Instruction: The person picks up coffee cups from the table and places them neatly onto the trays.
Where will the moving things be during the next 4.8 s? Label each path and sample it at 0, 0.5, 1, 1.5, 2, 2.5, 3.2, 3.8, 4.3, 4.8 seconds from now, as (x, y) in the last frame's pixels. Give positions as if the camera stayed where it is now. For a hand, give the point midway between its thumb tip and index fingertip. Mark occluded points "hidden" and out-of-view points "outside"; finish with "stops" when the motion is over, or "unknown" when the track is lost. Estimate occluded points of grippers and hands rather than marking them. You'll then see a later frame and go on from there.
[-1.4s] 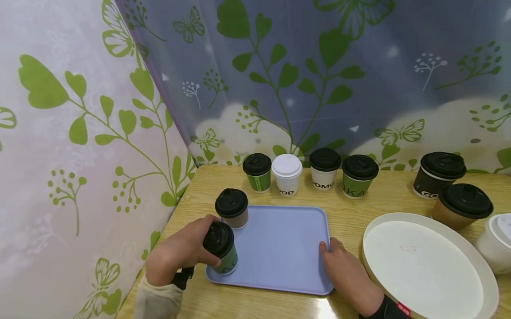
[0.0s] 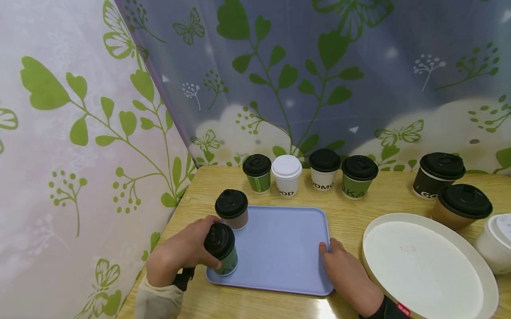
left hand: (224, 239) (224, 239) (225, 239) (227, 228) (237, 210) (258, 189) (278, 171) (276, 161) (266, 162) (264, 164)

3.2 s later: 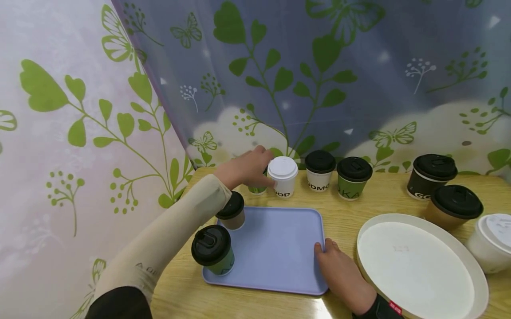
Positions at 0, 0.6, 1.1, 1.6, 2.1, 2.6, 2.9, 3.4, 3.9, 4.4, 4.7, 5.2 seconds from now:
green striped coffee cup with black lid: (257, 185) (257, 185) (257, 185) (257, 185) (257, 177) (259, 177) (260, 178) (258, 177) (260, 153) (291, 187) (295, 217) (289, 229)
left hand: (273, 172) (272, 162) (263, 163) (260, 165) (261, 168) (261, 169) (262, 169) (263, 165) (263, 145) (287, 174) (296, 201) (293, 211)

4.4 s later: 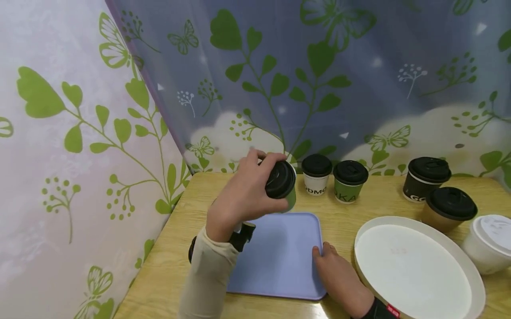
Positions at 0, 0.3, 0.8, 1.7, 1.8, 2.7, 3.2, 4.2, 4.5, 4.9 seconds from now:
green striped coffee cup with black lid: (280, 185) (289, 218) (286, 230) (281, 211) (279, 213) (271, 218) (269, 218) (269, 217) (268, 217) (267, 214)
left hand: (283, 177) (293, 204) (290, 214) (283, 198) (281, 200) (276, 205) (276, 206) (276, 207) (275, 205) (273, 203)

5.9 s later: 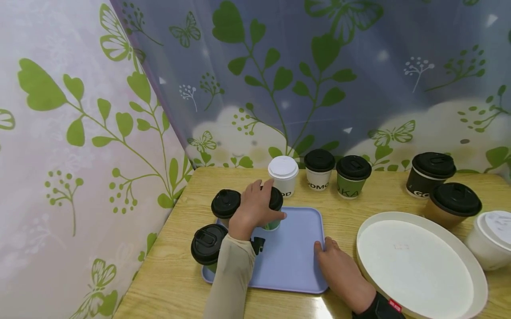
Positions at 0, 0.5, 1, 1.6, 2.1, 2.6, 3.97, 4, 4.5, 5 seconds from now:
white coffee cup with white lid: (283, 175) (283, 175) (283, 175) (283, 175) (283, 175) (287, 179) (299, 159) (300, 159) (300, 188) (280, 220)
left hand: (279, 194) (292, 180) (295, 167) (291, 162) (292, 161) (292, 165) (298, 151) (299, 151) (297, 178) (281, 208)

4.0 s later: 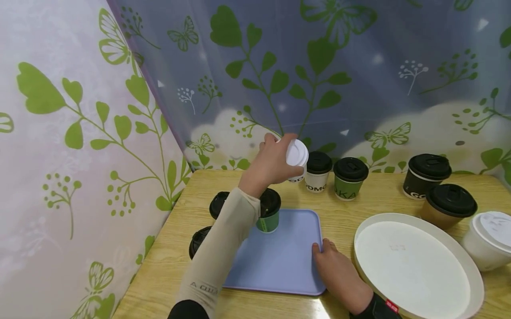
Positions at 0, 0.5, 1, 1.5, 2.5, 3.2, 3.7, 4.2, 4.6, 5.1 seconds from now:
white coffee cup with white lid: (295, 160) (292, 188) (274, 219) (271, 241) (263, 243) (266, 246) (263, 244) (262, 245) (262, 245) (266, 247)
left hand: (296, 153) (294, 180) (278, 209) (275, 232) (267, 235) (270, 237) (267, 234) (266, 236) (267, 237) (270, 238)

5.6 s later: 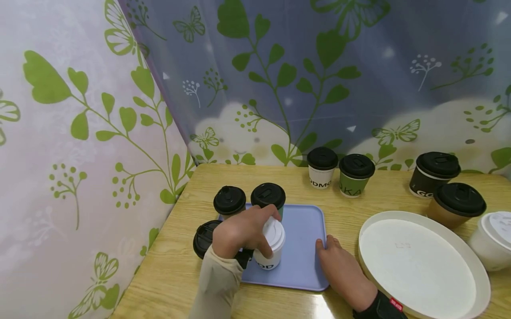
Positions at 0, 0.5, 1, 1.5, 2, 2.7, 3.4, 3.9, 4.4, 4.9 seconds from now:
left hand: (274, 235) (273, 234) (272, 234) (272, 234) (273, 233) (273, 233) (280, 223) (317, 227) (354, 208) (350, 182)

